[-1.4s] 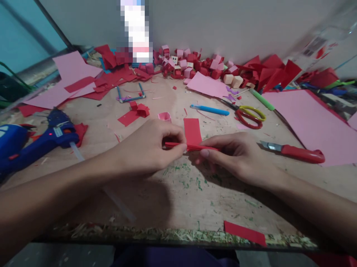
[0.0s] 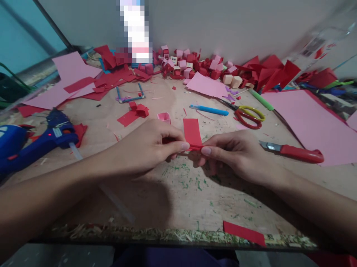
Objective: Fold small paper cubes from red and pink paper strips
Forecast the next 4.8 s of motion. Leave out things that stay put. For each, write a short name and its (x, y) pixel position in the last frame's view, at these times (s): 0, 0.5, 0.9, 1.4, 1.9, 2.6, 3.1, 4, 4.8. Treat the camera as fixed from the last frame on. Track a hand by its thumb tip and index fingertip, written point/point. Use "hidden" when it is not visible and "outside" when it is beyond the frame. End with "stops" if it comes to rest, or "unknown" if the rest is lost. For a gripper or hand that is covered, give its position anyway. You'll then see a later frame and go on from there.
folded red paper strip: (194, 148) (194, 150) (197, 146) (197, 143) (203, 139) (195, 142) (189, 146) stops
left hand: (188, 147)/(181, 161) (191, 152)/(184, 166) (188, 143)/(175, 159) (188, 139)/(174, 158) (189, 138)/(173, 156) (183, 145)/(177, 156) (184, 147)/(180, 152) (183, 139)/(183, 149) (187, 145)/(188, 154)
right hand: (198, 151)/(199, 165) (197, 154)/(201, 170) (204, 147)/(213, 164) (212, 144)/(222, 160) (219, 141)/(234, 153) (198, 146)/(189, 147) (196, 148)/(189, 153) (195, 147)/(189, 156) (194, 151)/(189, 164)

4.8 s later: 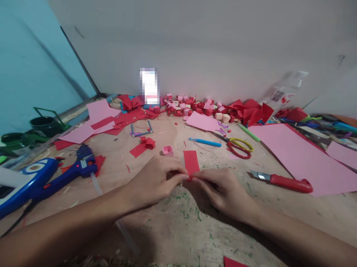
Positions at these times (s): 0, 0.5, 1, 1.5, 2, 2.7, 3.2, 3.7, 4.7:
folded red paper strip: (190, 177) (189, 175) (191, 171) (192, 169) (192, 175) (193, 177) (191, 174) (193, 176) (194, 177)
left hand: (188, 175)/(189, 184) (186, 173)/(186, 181) (182, 167)/(180, 177) (182, 164)/(181, 173) (188, 173)/(191, 178) (191, 179)/(192, 182) (190, 175)/(187, 179) (192, 177)/(194, 180) (189, 178)/(194, 182)
right hand: (193, 181)/(190, 192) (195, 179)/(189, 187) (201, 173)/(194, 180) (202, 172)/(196, 178) (199, 179)/(194, 183) (196, 183)/(195, 189) (194, 185)/(190, 190) (198, 185)/(191, 187) (200, 180)/(196, 183)

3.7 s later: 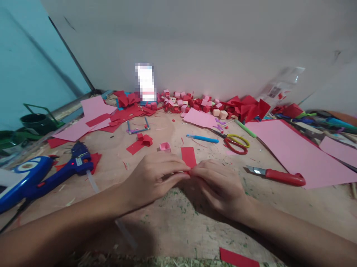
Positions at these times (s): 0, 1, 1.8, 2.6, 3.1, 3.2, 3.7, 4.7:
left hand: (188, 173)/(191, 176) (186, 174)/(190, 178) (188, 177)/(191, 183) (187, 173)/(191, 178) (190, 175)/(190, 177) (189, 177)/(190, 179) (186, 173)/(186, 179) (186, 172)/(189, 175)

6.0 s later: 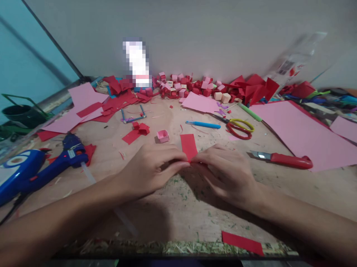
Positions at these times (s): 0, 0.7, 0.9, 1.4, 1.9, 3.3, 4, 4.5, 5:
folded red paper strip: (190, 162) (189, 166) (188, 169) (189, 171) (189, 169) stops
left hand: (187, 162)/(186, 166) (188, 169)/(189, 173) (185, 172)/(188, 177) (191, 173)/(189, 175) (188, 169)/(187, 175) (185, 167)/(186, 171) (186, 165)/(187, 167) (187, 169)/(188, 173) (188, 170)/(187, 174)
right hand: (194, 165)/(192, 172) (194, 170)/(193, 173) (193, 173)/(191, 174) (193, 173)/(192, 176) (193, 170)/(188, 176) (192, 171)/(190, 177) (194, 167)/(191, 172) (192, 169)/(193, 172) (193, 170)/(195, 175)

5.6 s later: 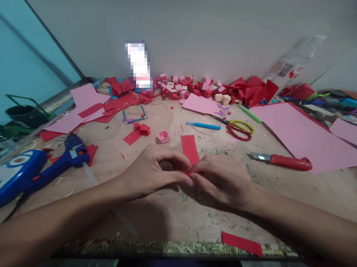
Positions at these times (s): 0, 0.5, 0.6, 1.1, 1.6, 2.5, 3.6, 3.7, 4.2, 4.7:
folded red paper strip: (188, 172) (188, 172) (189, 172) (189, 171) (190, 172) (189, 164) (194, 167) stops
left hand: (191, 181)/(191, 177) (190, 177)/(188, 179) (191, 177)/(187, 179) (189, 176)/(185, 179) (190, 177)/(187, 176) (187, 165)/(187, 167) (188, 168)/(189, 170) (189, 170)/(189, 172) (193, 171)/(186, 175) (189, 173)/(189, 173)
right hand: (192, 177)/(191, 180) (193, 176)/(189, 179) (194, 177)/(189, 180) (193, 174)/(190, 180) (189, 178)/(189, 182) (192, 172)/(188, 174) (199, 169)/(195, 176) (198, 172)/(195, 178) (193, 175)/(194, 177) (196, 171)/(198, 178)

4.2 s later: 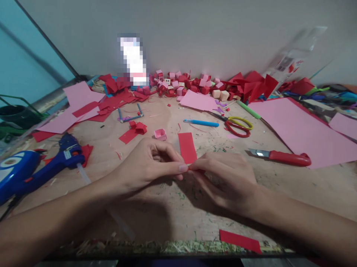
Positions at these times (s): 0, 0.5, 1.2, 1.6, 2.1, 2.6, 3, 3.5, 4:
folded red paper strip: (189, 168) (188, 167) (190, 170) (188, 172) (187, 170) (185, 167) (185, 166) (187, 161) (186, 161)
left hand: (189, 169)/(182, 174) (185, 172)/(185, 172) (187, 176)/(187, 182) (186, 175)/(184, 176) (187, 174)/(187, 173) (188, 175)/(184, 173) (187, 174)/(183, 169) (186, 164)/(185, 165) (183, 164)/(183, 166)
right hand: (189, 174)/(190, 176) (192, 170)/(194, 176) (196, 167)/(194, 175) (194, 171)/(191, 177) (192, 167)/(192, 174) stops

